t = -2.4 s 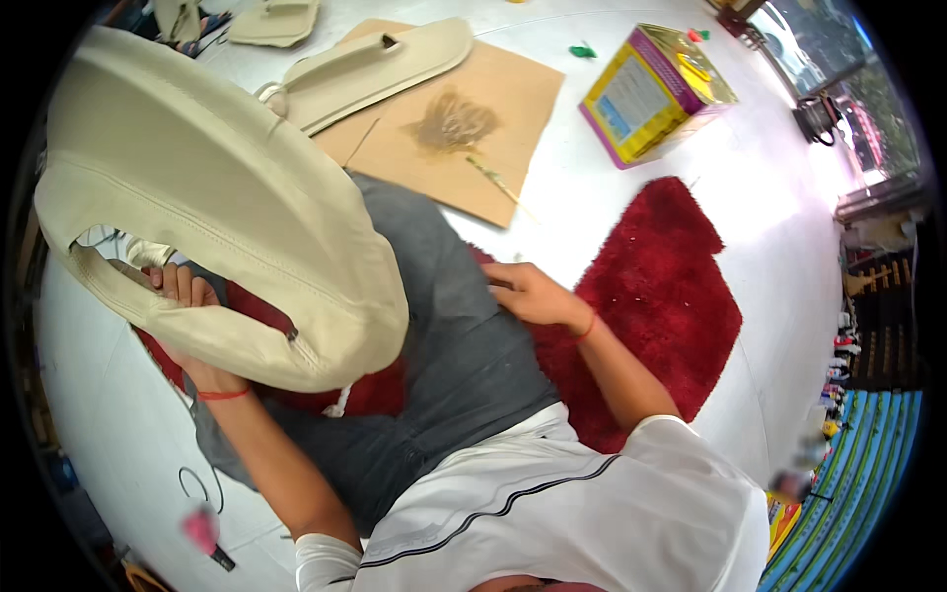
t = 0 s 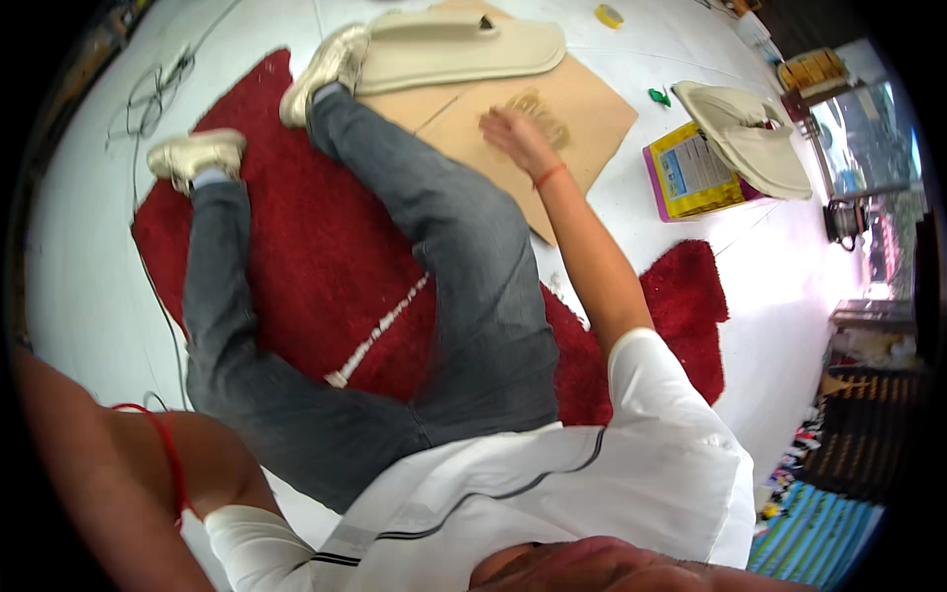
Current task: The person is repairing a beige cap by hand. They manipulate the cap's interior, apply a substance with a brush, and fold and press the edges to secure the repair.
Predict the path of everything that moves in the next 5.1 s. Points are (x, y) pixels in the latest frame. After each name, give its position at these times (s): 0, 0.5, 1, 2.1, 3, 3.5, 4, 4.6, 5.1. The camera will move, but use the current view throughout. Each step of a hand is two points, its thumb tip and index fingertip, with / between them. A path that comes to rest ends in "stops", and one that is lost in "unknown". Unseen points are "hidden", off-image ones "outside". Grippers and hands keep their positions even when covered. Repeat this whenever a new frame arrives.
beige leather-covered trim panel with raised ridge: (451, 49) (424, 44) (398, 34) (307, 229) (325, 234) (300, 235) (328, 200) (320, 206) (162, 358)
right hand: (510, 138)/(496, 144) (483, 45)/(473, 48) (402, 72)/(394, 77) (441, 122)/(421, 115) (443, 130)/(416, 135) (403, 152)/(379, 155) (352, 243)/(332, 248) (351, 254)/(341, 252) (194, 271)/(121, 242)

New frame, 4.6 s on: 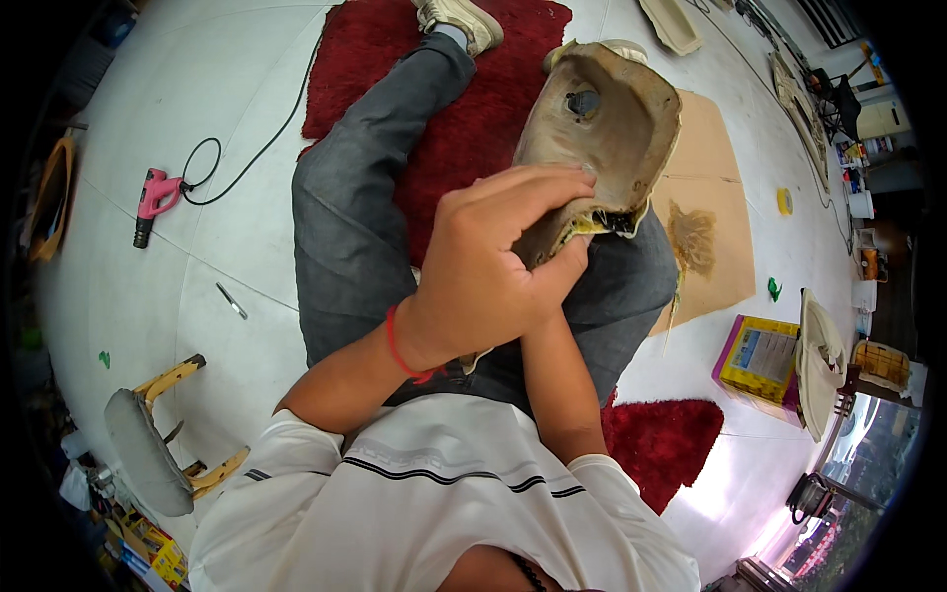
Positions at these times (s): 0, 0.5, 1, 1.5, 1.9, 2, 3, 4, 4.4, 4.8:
beige leather-covered trim panel with raised ridge: (595, 148) (475, 93) (542, 78) (557, 72) (561, 73) (572, 68) (574, 75) (570, 69) (572, 69) (585, 70)
left hand: (567, 235)/(585, 191) (456, 61)/(469, 39) (543, 27)/(555, 10) (541, 21)/outside (527, 64)/(544, 37) (524, 67)/(540, 45) (536, 93)/(539, 72) (546, 72)/(561, 51) (538, 69)/(547, 50) (533, 75)/(549, 60)
right hand: (512, 195)/(500, 186) (600, 92)/(605, 3) (626, 71)/(609, 4) (609, 61)/(607, 11) (595, 87)/(610, 53) (611, 82)/(632, 57) (610, 92)/(632, 85) (597, 80)/(625, 53) (590, 88)/(625, 59) (587, 88)/(622, 55)

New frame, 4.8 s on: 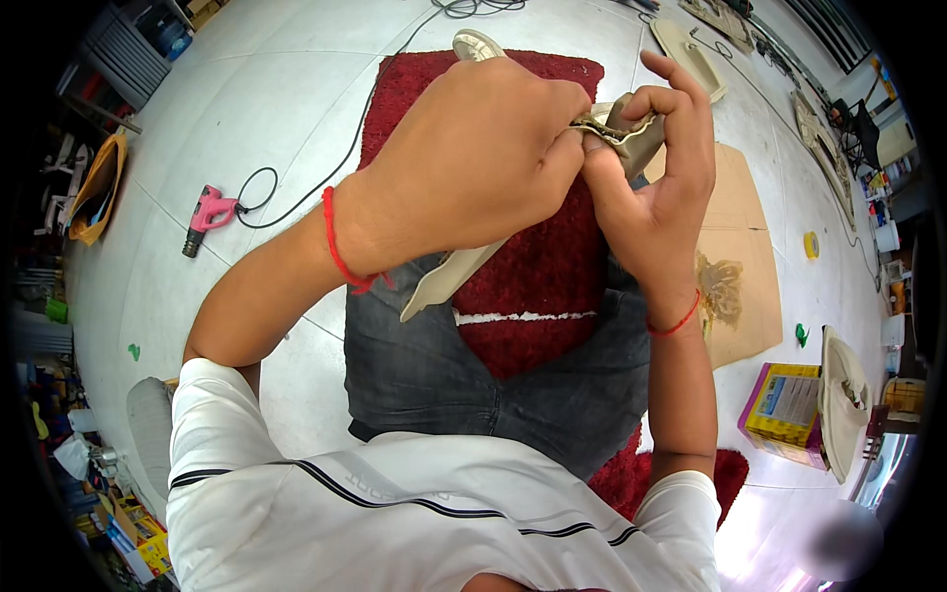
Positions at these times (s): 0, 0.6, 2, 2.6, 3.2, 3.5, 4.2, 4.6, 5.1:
beige leather-covered trim panel with raised ridge: (599, 130) (582, 134) (504, 163) (512, 164) (585, 184) (574, 200) (557, 196) (547, 203) (543, 201)
left hand: (557, 136)/(570, 122) (552, 137)/(558, 126) (553, 60)/(546, 85) (563, 41)/(546, 67) (539, 227)/(563, 189) (525, 247)/(557, 200) (524, 245)/(542, 206) (517, 257)/(542, 210) (504, 251)/(525, 211)
right hand: (602, 145)/(629, 115) (588, 131)/(624, 103) (576, 79)/(606, 55) (579, 71)/(586, 30) (594, 198)/(640, 130) (566, 235)/(621, 150) (549, 227)/(590, 136) (566, 231)/(587, 146) (546, 232)/(563, 149)

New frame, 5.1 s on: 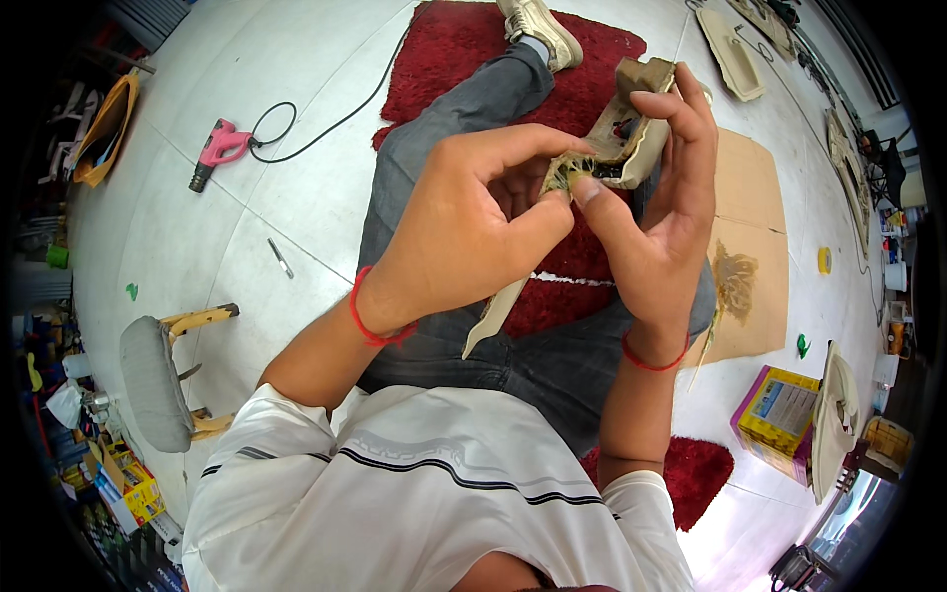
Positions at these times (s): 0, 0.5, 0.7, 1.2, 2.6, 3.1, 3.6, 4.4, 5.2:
beige leather-covered trim panel with raised ridge: (607, 151) (612, 155) (610, 152) (612, 159) (503, 197) (489, 194) (477, 140) (440, 173) (443, 165)
left hand: (558, 196)/(583, 160) (558, 192)/(582, 150) (564, 203)/(583, 161) (577, 193)/(590, 161) (485, 159)/(506, 125) (477, 121)/(485, 115) (410, 65)/(415, 69) (366, 176)/(377, 178) (376, 175)/(383, 168)
right hand: (605, 183)/(637, 101) (605, 173)/(642, 95) (607, 171)/(629, 114) (621, 196)/(638, 125) (548, 133)/(569, 94) (536, 109)/(553, 66) (593, 307)/(561, 242) (405, 230)/(395, 219) (379, 239)/(383, 223)

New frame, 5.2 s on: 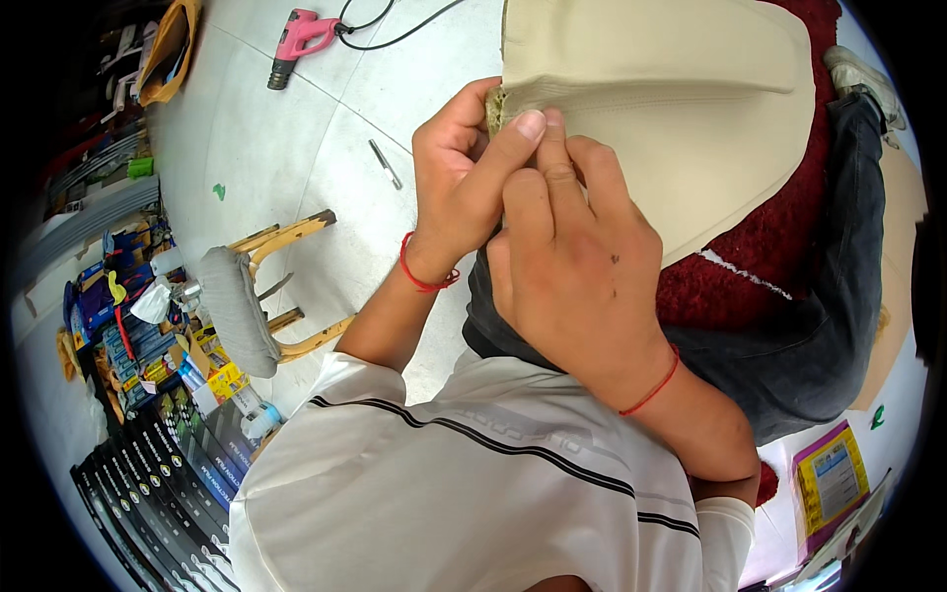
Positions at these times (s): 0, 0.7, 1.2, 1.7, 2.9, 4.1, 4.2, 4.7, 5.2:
beige leather-covered trim panel with raised ridge: (651, 118) (658, 145) (632, 178) (634, 176) (698, 140) (864, 130) (878, 117) (849, 90) (699, 92)
left hand: (531, 108)/(541, 91) (518, 89)/(534, 85) (522, 84)/(546, 81) (528, 82)/(553, 77) (694, 48)/(688, 40) (834, 67)/(823, 59) (838, 52)/(826, 45) (842, 83)/(851, 60) (590, 25)/(600, 19)
right hand: (529, 216)/(540, 197) (518, 226)/(514, 222) (583, 78)/(565, 24) (592, 82)/(590, 34) (843, 82)/outside unknown

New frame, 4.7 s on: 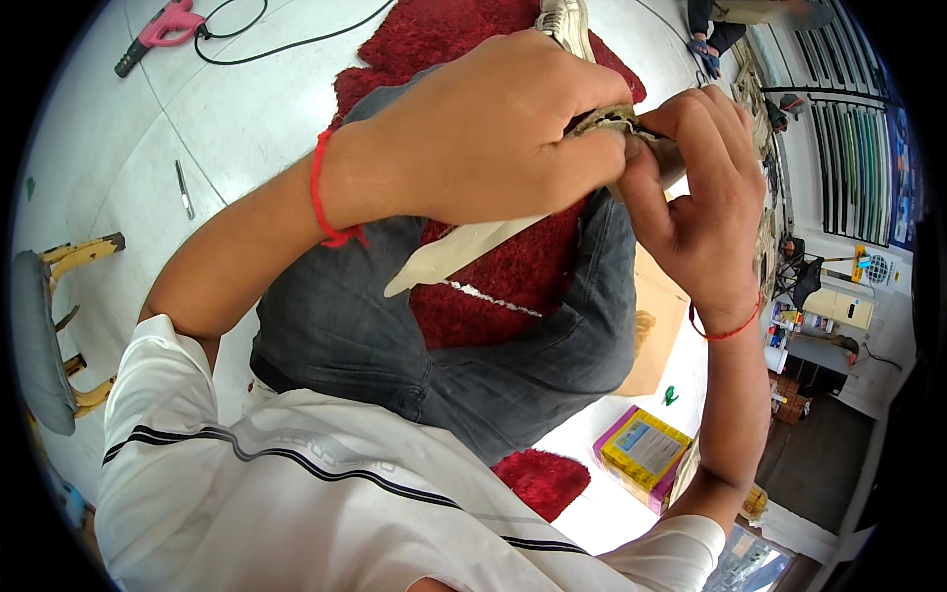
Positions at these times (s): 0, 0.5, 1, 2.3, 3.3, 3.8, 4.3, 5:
beige leather-covered trim panel with raised ridge: (599, 148) (488, 151) (463, 166) (564, 343) (595, 343) (596, 351) (594, 353) (583, 372)
left hand: (594, 144)/(608, 132) (430, 96)/(435, 92) (409, 71)/(377, 106) (545, 253)/(551, 269) (543, 289)/(531, 316) (536, 302)/(527, 323) (542, 323)/(527, 346) (525, 329)/(508, 341)
right hand: (645, 150)/(653, 129) (614, 75)/(628, 32) (429, 294)/(415, 308) (559, 272)/(575, 238) (541, 291)/(585, 253) (547, 319)/(571, 282) (542, 321)/(580, 282) (497, 405)/(517, 390)

